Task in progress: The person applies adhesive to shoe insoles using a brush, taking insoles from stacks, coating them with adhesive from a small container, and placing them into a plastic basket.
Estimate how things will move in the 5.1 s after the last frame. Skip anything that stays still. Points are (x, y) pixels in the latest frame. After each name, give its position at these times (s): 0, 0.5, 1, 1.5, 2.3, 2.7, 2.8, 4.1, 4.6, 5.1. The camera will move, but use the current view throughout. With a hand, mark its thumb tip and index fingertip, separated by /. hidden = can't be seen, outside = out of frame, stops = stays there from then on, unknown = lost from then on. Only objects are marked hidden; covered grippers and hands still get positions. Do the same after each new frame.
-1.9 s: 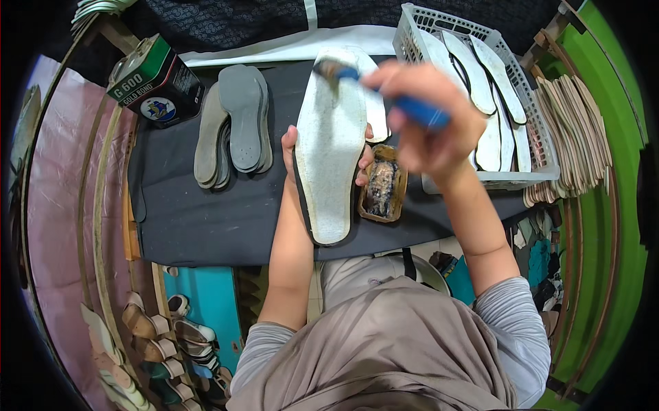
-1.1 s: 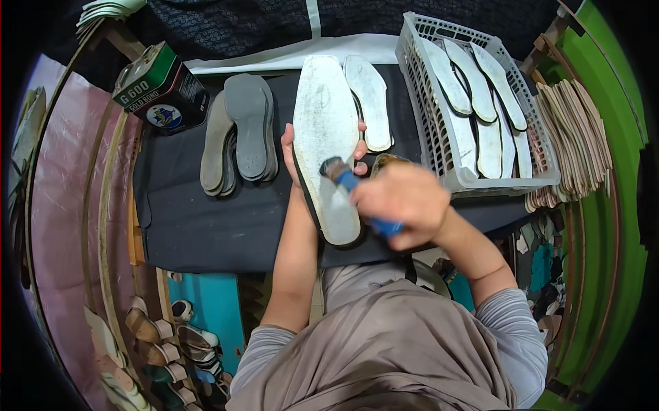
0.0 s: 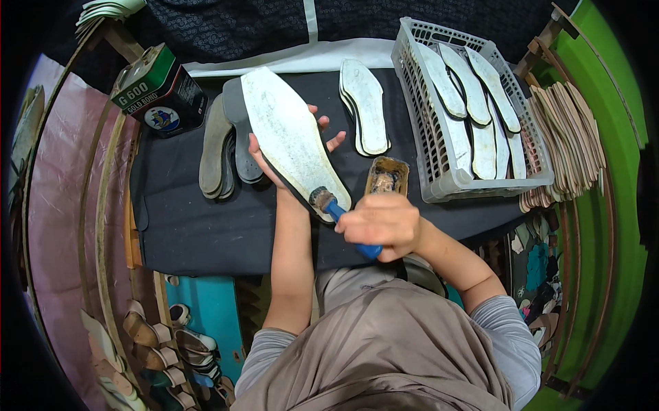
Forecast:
blue-handled glue brush: (342, 219) (348, 228) (353, 163) (369, 172) (422, 182) (380, 206) (385, 217) (381, 212) stops
white insole with dark edge: (291, 144) (289, 150) (309, 152) (315, 143) (313, 148) (320, 152) (324, 156) (448, 105) (455, 112) (455, 112)
left hand: (249, 135)/(294, 99) (242, 137)/(283, 101) (259, 132)/(308, 100) (271, 133)/(326, 100) (272, 129)/(323, 97) (277, 132)/(323, 100) (280, 136)/(324, 104) (300, 130)/(316, 115) (295, 132)/(310, 116) (286, 130)/(302, 115)
right hand: (365, 234)/(346, 229) (369, 243)/(354, 240) (368, 190)/(359, 175) (391, 193)/(379, 183) (439, 184)/(432, 170) (395, 227)/(380, 213) (399, 230)/(387, 210) (441, 153)/(457, 129) (396, 134)/(405, 111) (355, 142)/(376, 110)

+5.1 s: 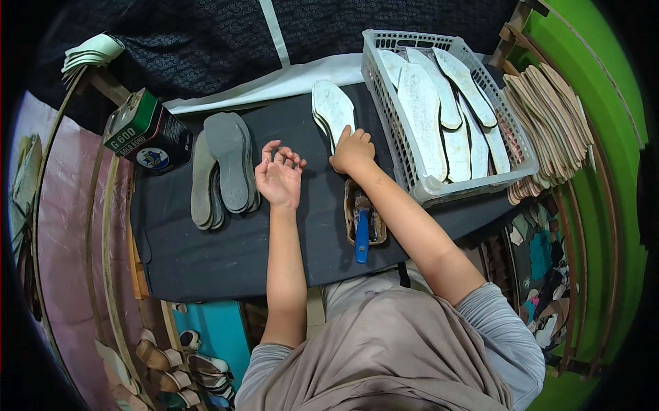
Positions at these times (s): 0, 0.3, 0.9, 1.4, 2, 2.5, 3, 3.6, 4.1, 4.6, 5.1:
blue-handled glue brush: (362, 228) (362, 228) (361, 229) (373, 212) (379, 215) (335, 207) (323, 220) (329, 225) (345, 175) (314, 154) (274, 213)
white insole with dark edge: (338, 117) (332, 114) (281, 171) (290, 171) (291, 168) (308, 162) (310, 162) (303, 164) (303, 167) (280, 177) (247, 185)
left hand: (264, 160)/(278, 143) (271, 154)/(286, 142) (244, 162)/(284, 131) (253, 159)/(299, 136) (255, 157)/(306, 135) (267, 157)/(327, 138) (263, 157)/(326, 138) (262, 158)/(326, 136) (262, 161)/(323, 138) (234, 172)/(300, 147) (207, 182)/(251, 142)
right hand: (335, 161)/(352, 126) (326, 150)/(347, 117) (377, 252)/(346, 241) (377, 226)/(369, 208) (384, 224)/(376, 213) (347, 214)/(329, 206) (342, 223)/(319, 219) (348, 223)/(326, 219) (352, 181)/(337, 169) (323, 172)/(307, 156) (276, 231)/(268, 220)

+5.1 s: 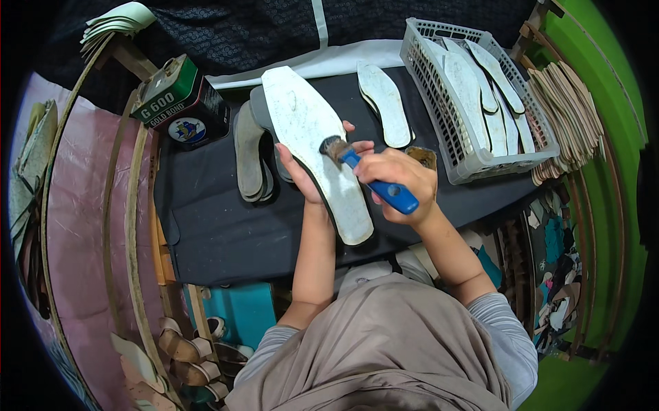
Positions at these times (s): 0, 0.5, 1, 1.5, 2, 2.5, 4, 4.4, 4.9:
blue-handled glue brush: (367, 173) (371, 180) (438, 180) (418, 192) stops
white insole with dark edge: (315, 152) (321, 147) (295, 147) (333, 146) (439, 69) (474, 85) (489, 97) stops
white insole with dark edge: (386, 103) (386, 103) (386, 103) (386, 103) (386, 103) (386, 103) (388, 98) (306, 161) (300, 172)
left hand: (268, 148)/(322, 109) (276, 137)/(341, 109) (250, 151)/(292, 105) (287, 143)/(327, 104) (379, 159)/(343, 98) (391, 173)/(392, 151) (309, 202)/(323, 185) (288, 170)/(307, 141) (252, 185)/(300, 142)
right hand: (365, 192)/(364, 178) (375, 200)/(368, 186) (448, 191)/(438, 177) (442, 186)/(435, 167) (459, 150)/(488, 97) (475, 135)/(495, 106) (385, 125)/(406, 106) (355, 217)/(346, 164) (435, 225)/(411, 210)

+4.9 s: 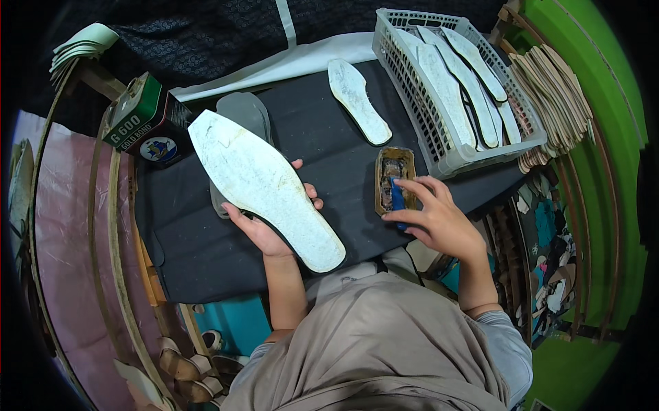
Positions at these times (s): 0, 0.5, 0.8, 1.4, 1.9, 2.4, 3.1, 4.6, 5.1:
blue-handled glue brush: (396, 195) (405, 187) (403, 185) (391, 249) (344, 223) (363, 205) (349, 251) (341, 230) (356, 232)
white insole with dark edge: (267, 189) (262, 194) (266, 192) (306, 183) (323, 191) (332, 195) (307, 187) (286, 178) (288, 180)
left hand: (222, 205)/(266, 154) (221, 209)/(265, 160) (226, 208)/(270, 160) (255, 203)/(327, 169) (272, 202)/(342, 190) (278, 201)/(346, 194) (260, 193)/(320, 168) (240, 185)/(293, 144) (238, 189)/(291, 144)
right hand: (418, 226)/(390, 214) (413, 183)/(416, 170) (407, 187)/(408, 174) (403, 284)/(406, 251) (352, 231)/(345, 228) (369, 225)/(361, 217) (363, 260)/(356, 256) (350, 251)/(341, 246) (367, 253)/(357, 245)

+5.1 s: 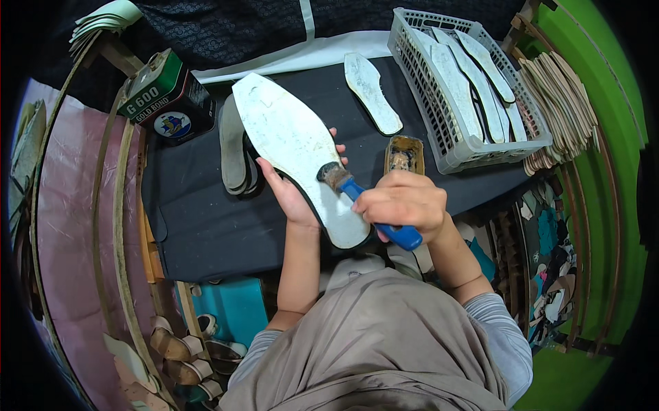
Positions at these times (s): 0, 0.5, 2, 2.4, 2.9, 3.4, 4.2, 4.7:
blue-handled glue brush: (366, 203) (372, 190) (400, 176) (400, 176) (400, 176) (400, 176) (400, 176) (405, 176)
white insole with dark edge: (301, 158) (310, 159) (455, 49) (494, 86) (500, 90) stops
white insole with dark edge: (372, 94) (372, 94) (372, 94) (372, 94) (372, 94) (368, 89) (294, 151) (326, 160)
left hand: (251, 161)/(306, 122) (263, 159)/(318, 126) (317, 136)/(312, 100) (306, 140)/(308, 110) (281, 153)/(291, 129) (236, 181)/(257, 158) (265, 157)/(300, 125) (294, 157)/(337, 141)
right hand: (375, 226)/(367, 215) (379, 211)/(370, 198) (467, 133)/(499, 83) (491, 121)/(511, 100) (473, 105)/(482, 78) (371, 133)/(393, 105) (348, 236)/(346, 173) (406, 182)/(403, 168)

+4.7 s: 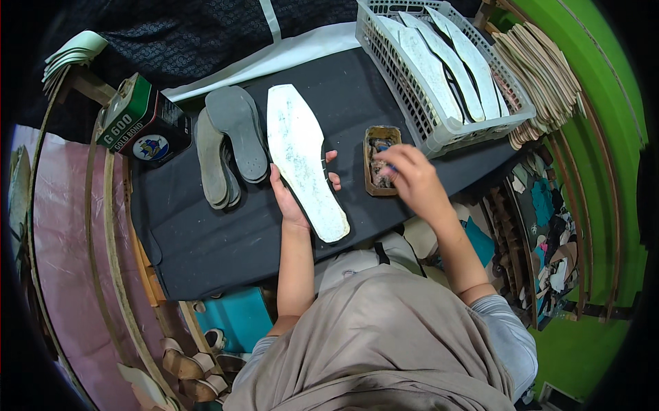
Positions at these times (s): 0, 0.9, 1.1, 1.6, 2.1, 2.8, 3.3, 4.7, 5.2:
blue-handled glue brush: (385, 167) (392, 160) (395, 157) (401, 153) (395, 158) (398, 165) (402, 155) (377, 87) (363, 107)
white insole with dark edge: (304, 162) (297, 161) (296, 161) (296, 162) (295, 161) (295, 162) (295, 163) (331, 164) (329, 166)
left hand: (271, 164)/(312, 141) (264, 170)/(307, 142) (264, 170)/(307, 142) (264, 170)/(305, 142) (264, 169)/(305, 142) (262, 170)/(304, 144) (264, 170)/(305, 142) (286, 181)/(349, 164) (282, 182)/(346, 164)
right hand: (386, 174)/(382, 160) (389, 155)/(393, 149) (392, 153)/(396, 148) (398, 148)/(402, 146) (398, 150)/(402, 148) (394, 162)/(399, 156) (395, 152)/(400, 149) (377, 111)/(363, 94) (369, 128)/(355, 112)

